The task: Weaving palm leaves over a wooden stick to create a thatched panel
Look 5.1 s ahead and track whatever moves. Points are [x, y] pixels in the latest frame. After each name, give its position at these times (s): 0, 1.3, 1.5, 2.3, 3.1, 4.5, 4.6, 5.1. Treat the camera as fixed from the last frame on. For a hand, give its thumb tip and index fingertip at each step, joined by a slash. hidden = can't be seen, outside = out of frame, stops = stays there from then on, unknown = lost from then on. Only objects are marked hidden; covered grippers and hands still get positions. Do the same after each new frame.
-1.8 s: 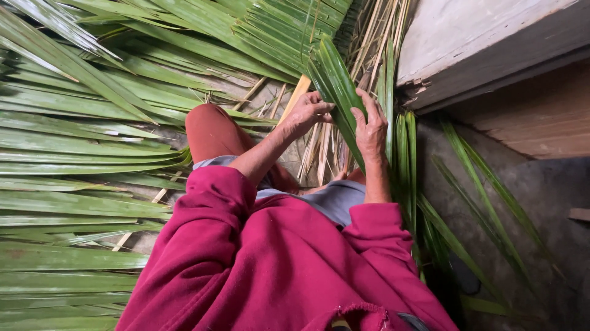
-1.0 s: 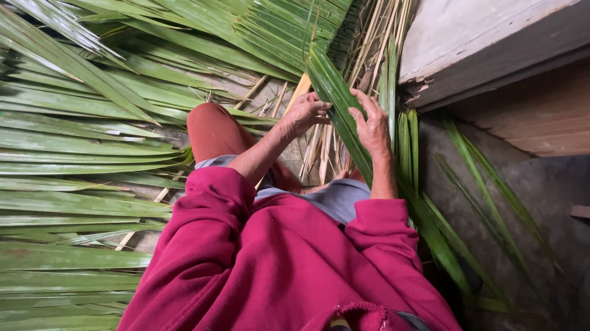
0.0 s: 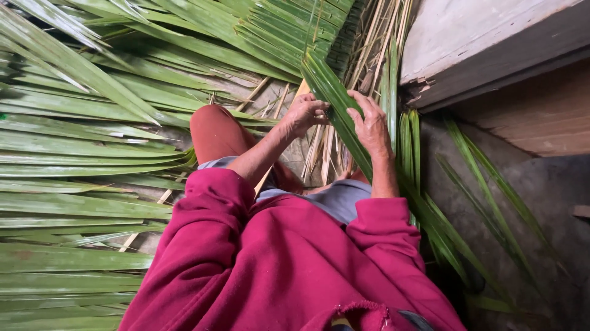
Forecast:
green palm leaves: [347, 114] [318, 93] [319, 90] [310, 88] [303, 89] [315, 96] [314, 93] [297, 77]
left hand: [328, 106]/[326, 102] [268, 64]/[262, 68] [267, 62]/[263, 65] [270, 62]/[265, 64] [269, 66]/[264, 71] [301, 90]/[295, 94] [301, 89]/[295, 93] [307, 82]/[297, 92]
right hand: [348, 109]/[349, 91] [330, 95]/[336, 88] [330, 94]/[339, 91] [321, 90]/[330, 97] [312, 86]/[328, 97] [312, 86]/[323, 95] [311, 86]/[324, 94] [308, 75]/[317, 82]

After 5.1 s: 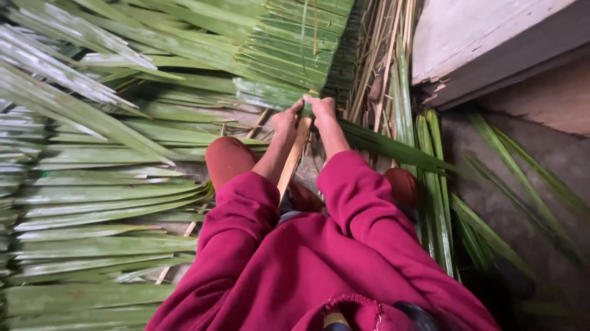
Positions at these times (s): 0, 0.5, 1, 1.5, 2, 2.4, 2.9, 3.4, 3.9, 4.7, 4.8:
green palm leaves: [293, 98] [280, 97] [287, 96] [288, 101] [286, 107] [285, 105] [286, 94] [286, 94] [288, 87] [282, 91] [281, 89]
thatched palm panel on wooden stick: [297, 44] [297, 44] [297, 44] [297, 44] [297, 44] [297, 44] [297, 44] [295, 44] [294, 41] [289, 42] [287, 34]
left hand: [303, 102]/[296, 112] [298, 94]/[301, 107] [273, 74]/[257, 71] [268, 79]/[262, 95] [262, 98]/[260, 114] [266, 93]/[266, 109] [268, 78]/[266, 93] [267, 78]/[264, 90] [269, 66]/[261, 77] [304, 83]/[294, 96] [303, 82]/[294, 95]
right hand: [303, 95]/[313, 100] [299, 97]/[308, 98] [309, 102]/[318, 104] [308, 103]/[316, 99] [322, 105]/[325, 102] [323, 102]/[328, 100] [325, 96]/[329, 95] [327, 84]/[327, 88] [318, 89]/[324, 90] [313, 86]/[325, 86] [310, 87]/[324, 84]

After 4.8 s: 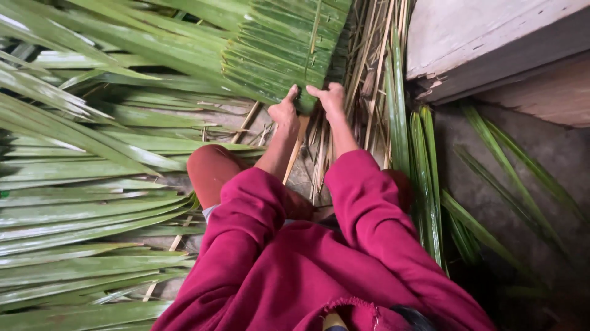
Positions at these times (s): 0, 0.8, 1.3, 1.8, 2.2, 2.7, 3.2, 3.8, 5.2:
thatched palm panel on wooden stick: [288, 48] [295, 35] [294, 56] [290, 55] stops
thin stitching strip: [314, 32] [323, 44] [329, 72] [324, 77] [322, 78] [315, 83] [313, 77] [315, 71] [313, 78]
right hand: [303, 89]/[318, 86] [323, 46]/[322, 44] [313, 88]/[318, 84] [312, 89]/[313, 84] [311, 89]/[312, 84] [307, 91]/[312, 89] [305, 95]/[312, 91] [331, 101]/[332, 93] [310, 106]/[313, 99]

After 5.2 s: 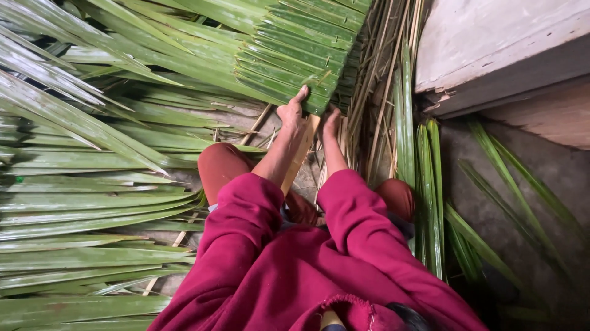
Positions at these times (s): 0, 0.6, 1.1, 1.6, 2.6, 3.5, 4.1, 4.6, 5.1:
green palm leaves: [279, 94] [278, 95] [276, 95] [275, 96] [269, 99] [273, 101] [271, 102] [268, 97] [270, 94]
thatched palm panel on wooden stick: [302, 51] [302, 54] [301, 54] [297, 53] [295, 57] [297, 61] [297, 62] [295, 53] [298, 49]
thin stitching strip: [321, 78] [319, 81] [318, 81] [317, 85] [313, 90] [311, 117] [317, 116] [324, 84] [327, 73]
left hand: [305, 86]/[297, 96] [304, 88]/[296, 97] [304, 89]/[296, 98] [302, 94]/[294, 102] [294, 106]/[303, 86] [302, 106]/[307, 86] [298, 107]/[307, 85] [296, 105]/[304, 81] [300, 101]/[304, 80]
right hand: [316, 105]/[320, 98] [318, 105]/[319, 97] [327, 105]/[325, 97] [313, 90]/[316, 91] [303, 108]/[305, 104] [297, 123]/[296, 124] [310, 119]/[304, 121] [341, 75]/[337, 64] [336, 58]/[333, 54]

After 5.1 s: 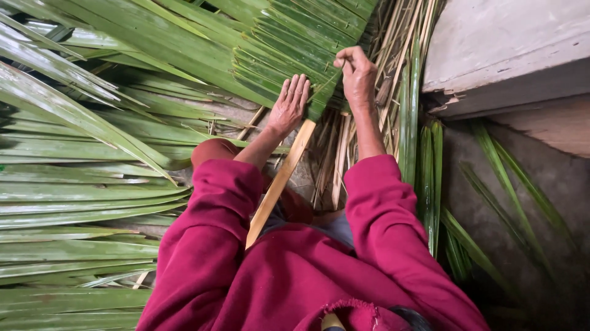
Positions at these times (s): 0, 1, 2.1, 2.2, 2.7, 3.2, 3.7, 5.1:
thatched palm panel on wooden stick: [302, 48] [303, 55] [300, 63] [299, 64] [298, 66] [300, 65] [300, 75] [300, 75]
thin stitching strip: [332, 75] [324, 84] [312, 115] [311, 116] [310, 122] [309, 122] [320, 89] hidden
green palm leaf: hidden hidden [428, 190] [428, 190] [428, 190] [428, 190] [428, 190] [426, 172]
left hand: [302, 102]/[307, 81] [305, 104]/[311, 87] [305, 107]/[309, 88] [306, 106]/[309, 88] [305, 103]/[308, 88] [306, 102]/[310, 87] [298, 130]/[301, 107] [312, 140]/[312, 128]
right hand: [342, 61]/[340, 56] [305, 108]/[311, 112] [304, 117]/[302, 119] [303, 119]/[302, 122] [302, 124]/[302, 126] [301, 125]/[304, 131] [348, 136]/[355, 125] [425, 187]/[435, 184]

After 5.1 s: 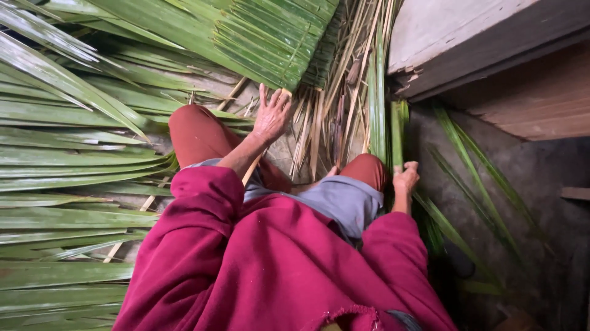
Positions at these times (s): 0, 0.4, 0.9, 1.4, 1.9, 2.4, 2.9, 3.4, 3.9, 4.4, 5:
green palm leaf: [398, 152] [393, 147] [357, 120] [356, 126] [351, 132] [360, 133] [367, 133] [365, 132] [347, 117] [333, 129] [333, 135]
green palm leaf: [378, 115] [378, 115] [378, 115] [385, 109] [384, 112] [387, 110] [379, 105] [371, 105] [343, 83] [337, 123] [337, 132]
left hand: [289, 112]/[289, 99] [303, 115]/[306, 106] [360, 109]/[356, 100] [354, 107]/[351, 102] [351, 104]/[344, 103] [365, 98]/[353, 99] [361, 102]/[362, 105] [361, 100]/[360, 105] [328, 72]/[324, 77] [248, 86]/[244, 93] [245, 78]/[238, 84]
right hand: [397, 166]/[406, 164] [392, 146]/[399, 138] [350, 137]/[375, 134] [371, 130]/[399, 126] [376, 126]/[397, 124] [386, 127]/[403, 121] [384, 125]/[394, 111] [374, 121]/[383, 108] [343, 88]/[345, 68] [289, 110]/[290, 93] [290, 111]/[302, 116]

